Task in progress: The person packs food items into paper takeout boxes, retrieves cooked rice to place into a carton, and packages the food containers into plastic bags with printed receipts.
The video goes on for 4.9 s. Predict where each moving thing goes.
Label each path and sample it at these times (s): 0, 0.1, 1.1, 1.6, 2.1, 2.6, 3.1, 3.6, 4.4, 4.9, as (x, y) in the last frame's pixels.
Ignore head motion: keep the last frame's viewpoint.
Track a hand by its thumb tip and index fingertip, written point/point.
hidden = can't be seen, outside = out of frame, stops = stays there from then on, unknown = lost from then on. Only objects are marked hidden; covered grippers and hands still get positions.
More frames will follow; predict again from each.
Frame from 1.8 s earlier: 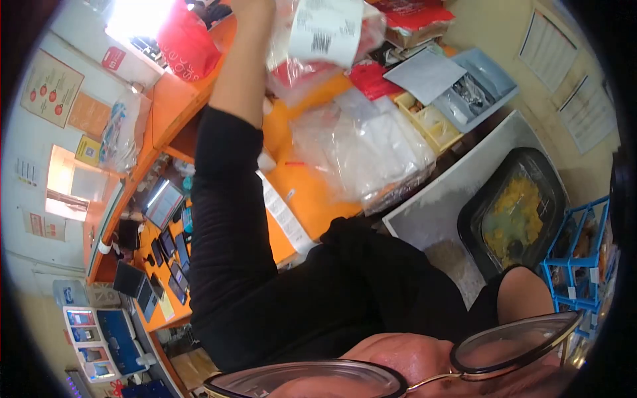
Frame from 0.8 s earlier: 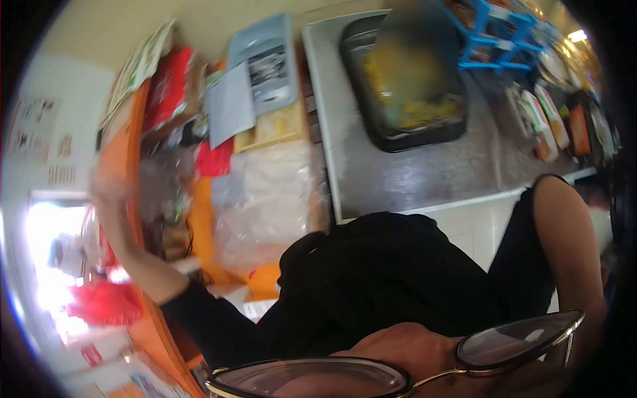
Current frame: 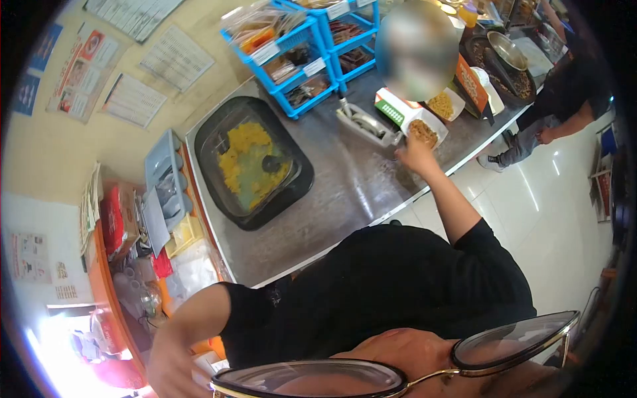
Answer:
white paper takeout box with chicken: (411, 120) (412, 120) (408, 127) (406, 183) (383, 193) (331, 191) (356, 170) (359, 169) (359, 169) (338, 186)
printed order receipt: hidden hidden hidden hidden hidden hidden hidden (479, 73) (393, 115) (378, 148)
left hand: (158, 324)/(125, 296) (210, 307)/(179, 265) (396, 96)/(393, 49) (403, 209)/(411, 199) (359, 184)/(360, 186) (305, 184)/(306, 186) (342, 173)/(318, 179) (461, 73)/(458, 76) (372, 127)/(352, 116) (343, 199)/(332, 194)
right hand: (400, 149)/(409, 132) (398, 152)/(407, 132) (401, 138)/(395, 130) (439, 194)/(432, 185) (400, 185)/(408, 182) (487, 72)/(484, 70) (488, 75)/(487, 73) (483, 70)/(473, 76) (399, 120)/(390, 118) (382, 155)/(387, 144)

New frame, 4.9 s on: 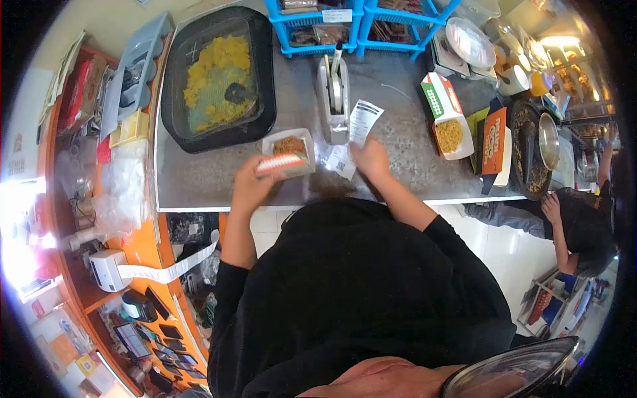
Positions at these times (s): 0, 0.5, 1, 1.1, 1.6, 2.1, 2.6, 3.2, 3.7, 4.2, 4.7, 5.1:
white paper takeout box with chicken: (287, 155) (286, 164) (286, 168) (286, 170) (285, 169) (290, 171) (273, 203) (278, 233) (286, 212) (318, 197) (320, 183) (292, 163)
clear packet of orange-brown sauce: hidden (295, 1) (274, 34) (263, 88) (276, 164) hidden hidden hidden hidden hidden hidden hidden
left hand: (281, 176)/(273, 164) (264, 206)/(267, 185) (260, 206)/(268, 194) (262, 210)/(270, 198) (268, 207)/(262, 188) (259, 159)/(268, 161) (266, 207)/(252, 194) (257, 244)/(239, 238) (281, 214)/(246, 199) (334, 208)/(271, 184) (327, 176)/(263, 155) (331, 156)/(281, 135)
right hand: (353, 147)/(366, 138) (316, 11)/(315, 5) (289, 25)/(287, 25) (281, 78)/(279, 79) (312, 181)/(296, 172) (305, 155)/(303, 151) (281, 178)/(271, 171) (342, 112)/(340, 108) (344, 145)/(346, 145) (333, 189)/(327, 161) (400, 130)/(399, 123) (430, 120)/(433, 107)

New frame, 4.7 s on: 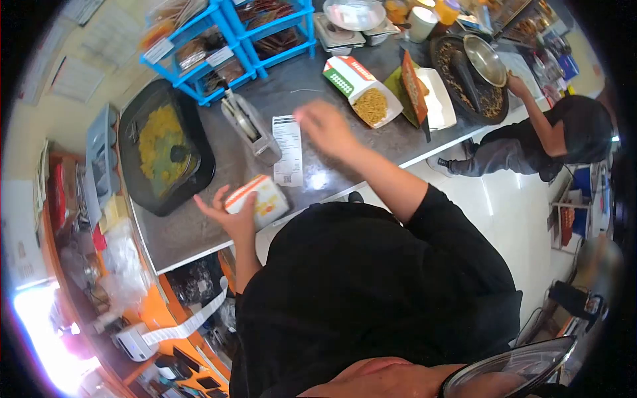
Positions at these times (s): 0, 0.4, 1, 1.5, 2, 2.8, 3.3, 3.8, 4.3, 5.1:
white paper takeout box with chicken: (259, 201) (236, 194) stops
white paper takeout box with noodles: (362, 92) (354, 94) (340, 177) (331, 177) (318, 181) (248, 226) (229, 221) (249, 209) (207, 228) (177, 229)
left hand: (253, 192)/(197, 195) (252, 175)/(202, 174) (348, 206)/(344, 193) (303, 169)/(305, 175) (283, 175)/(293, 175) (226, 218)/(207, 210) (215, 214)/(180, 207) (257, 210)/(198, 195) (188, 225)/(157, 245) (194, 312)/(193, 324)
right hand: (298, 125)/(297, 119) (340, 101)/(337, 88) (380, 186)/(376, 176) (344, 165)/(352, 158) (322, 152)/(314, 156) (259, 138)/(262, 140) (271, 168)/(279, 169) (237, 188)/(237, 172) (254, 156)/(250, 158) (213, 227)/(213, 227)

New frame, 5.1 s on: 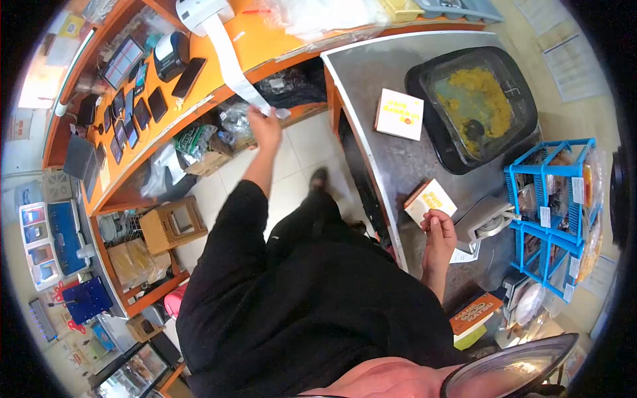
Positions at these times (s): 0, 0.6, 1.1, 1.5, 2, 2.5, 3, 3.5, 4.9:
long strip of printed labels: (235, 72) (240, 56) (249, 65) (239, 59) (233, 53) (238, 44) (245, 43) (249, 49) (276, 106)
left hand: (274, 108)/(254, 104) (237, 64)/(238, 59) (229, 68)/(233, 63) (178, 22)/(182, 19) (160, 4)/outside outside outside outside (442, 279)/(448, 273)
right hand: (434, 218)/(430, 211) (266, 76)/(264, 76) outside (208, 62)/(213, 56) (200, 59)/(205, 50) (195, 54)/(203, 46) (196, 47)/(201, 43) (215, 58)/(217, 58) (440, 339)/(449, 331)

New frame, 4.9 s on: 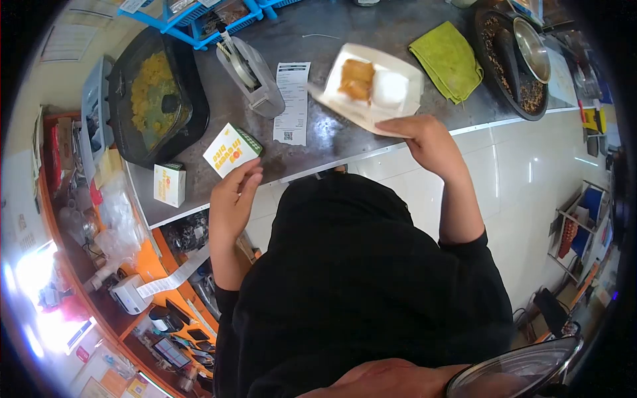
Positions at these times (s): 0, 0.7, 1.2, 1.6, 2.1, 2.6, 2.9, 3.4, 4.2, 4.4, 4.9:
orange-lidded meal box with katsu and rice: (370, 90) (354, 135) (359, 137) (372, 103) (353, 99) (353, 99) (366, 93) (332, 93) stops
printed order receipt: (291, 103) (291, 103) (294, 94) (288, 99) (312, 76) (253, 73) (253, 62) (215, 60) (190, 61) (187, 67) (186, 87)
clear packet of dark brown sauce: hidden hidden hidden hidden hidden hidden hidden hidden hidden outside (300, 55)
left hand: (257, 176)/(256, 162) (310, 142)/(306, 133) (300, 137)/(283, 118) (281, 139)/(281, 127) (290, 132)/(261, 70) (183, 67)/(240, 24) (188, 55)/(243, 14) (171, 55)/(215, 21) (146, 69)/(173, 34) (141, 75)/(169, 37) (135, 98)/(162, 55)
right hand: (402, 136)/(384, 122) (401, 135)/(406, 137) (395, 112)/(402, 116) (410, 77)/(418, 76) (300, 75)/(275, 56) (411, 61)/(417, 63) (408, 102)/(414, 110) (361, 15)/(371, 23) outside outside (309, 34)/(298, 32)

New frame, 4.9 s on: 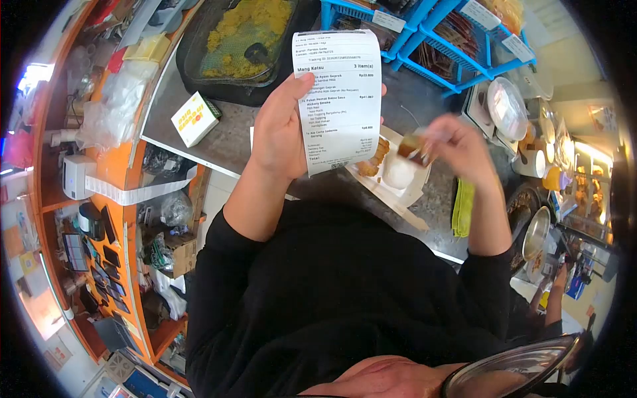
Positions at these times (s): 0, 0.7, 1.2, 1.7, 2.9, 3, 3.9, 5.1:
orange-lidded meal box with katsu and rice: (393, 174) (403, 183) (410, 185) (405, 192) (391, 197) (388, 199) (381, 201) (381, 197)
printed order receipt: (338, 101) (326, 174) (329, 170) (313, 129) stops
clear packet of dark brown sauce: (413, 149) hidden hidden (412, 222) stops
left hand: (306, 71)/(355, 58) (315, 174)/(300, 141) (318, 159)/(301, 128) (363, 201)/(394, 168) (384, 161)/(386, 155) (380, 159)/(384, 156) (379, 159)/(380, 152) (377, 171)/(380, 147)
right hand: (432, 141)/(427, 133) (437, 234)/(432, 222) (432, 237)/(428, 224) (426, 261)/(423, 249) (425, 241)/(425, 231) (421, 246)/(421, 235) (411, 232)/(409, 231) (416, 224)/(416, 219)

